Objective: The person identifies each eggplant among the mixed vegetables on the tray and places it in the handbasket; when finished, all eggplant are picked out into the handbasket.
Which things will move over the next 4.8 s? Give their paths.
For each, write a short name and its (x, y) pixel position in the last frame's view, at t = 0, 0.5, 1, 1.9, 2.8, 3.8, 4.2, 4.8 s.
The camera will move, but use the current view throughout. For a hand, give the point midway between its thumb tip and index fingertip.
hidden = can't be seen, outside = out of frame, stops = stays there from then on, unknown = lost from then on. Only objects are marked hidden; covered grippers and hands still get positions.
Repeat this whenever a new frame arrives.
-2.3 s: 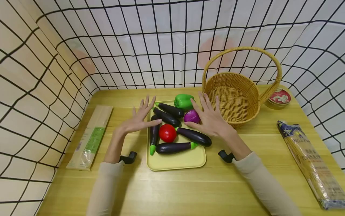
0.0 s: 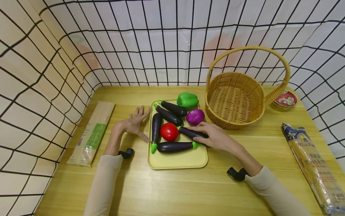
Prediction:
dark purple eggplant with green stem: (194, 135) (197, 135) (218, 107) (236, 92) (235, 92) stops
right hand: (193, 133) (197, 133) (218, 105) (235, 89) (234, 90) (220, 86) (198, 124) (183, 147)

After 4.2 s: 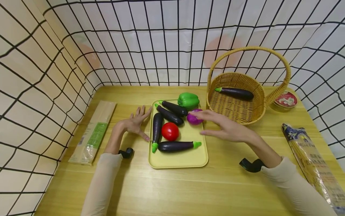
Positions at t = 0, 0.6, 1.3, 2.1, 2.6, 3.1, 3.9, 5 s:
dark purple eggplant with green stem: (177, 146) (177, 146) (177, 146) (192, 141) (215, 106) (230, 96) stops
right hand: (199, 123) (183, 146) (178, 146) (194, 140) (219, 105) (231, 94) stops

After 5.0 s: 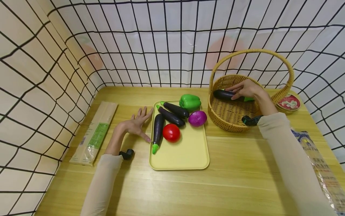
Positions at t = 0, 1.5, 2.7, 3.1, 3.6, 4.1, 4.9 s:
dark purple eggplant with green stem: (176, 110) (176, 110) (176, 110) (173, 108) (171, 107) (172, 107) (186, 97)
right hand: (231, 94) (228, 92) (175, 110) (172, 108) (172, 109) (171, 107) (187, 95)

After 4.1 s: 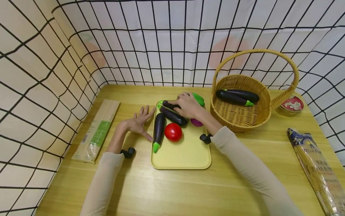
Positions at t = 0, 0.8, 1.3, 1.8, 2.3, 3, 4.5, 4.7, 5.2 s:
dark purple eggplant with green stem: (174, 106) (189, 96) (225, 95) (243, 100) (240, 101) (240, 104) (240, 108) (240, 111) (240, 111)
right hand: (173, 106) (190, 94) (225, 93) (238, 96) (234, 98) (237, 102) (238, 103) (237, 101) (213, 105)

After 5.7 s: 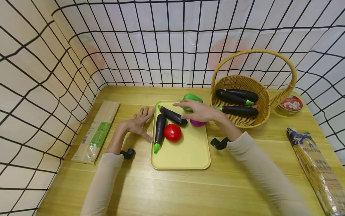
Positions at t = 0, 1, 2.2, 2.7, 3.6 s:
dark purple eggplant with green stem: (173, 116) (173, 116) (192, 101) (224, 98) (239, 99)
right hand: (180, 112) (173, 114) (194, 100) (227, 95) (239, 97)

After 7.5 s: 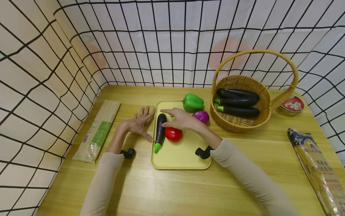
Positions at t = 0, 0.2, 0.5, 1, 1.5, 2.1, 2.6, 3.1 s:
dark purple eggplant with green stem: (161, 131) (161, 131) (160, 131) (160, 130) (161, 125) (189, 116) (223, 105) (241, 105)
right hand: (164, 118) (162, 119) (160, 119) (158, 119) (160, 111) (186, 103) (218, 93) (229, 98)

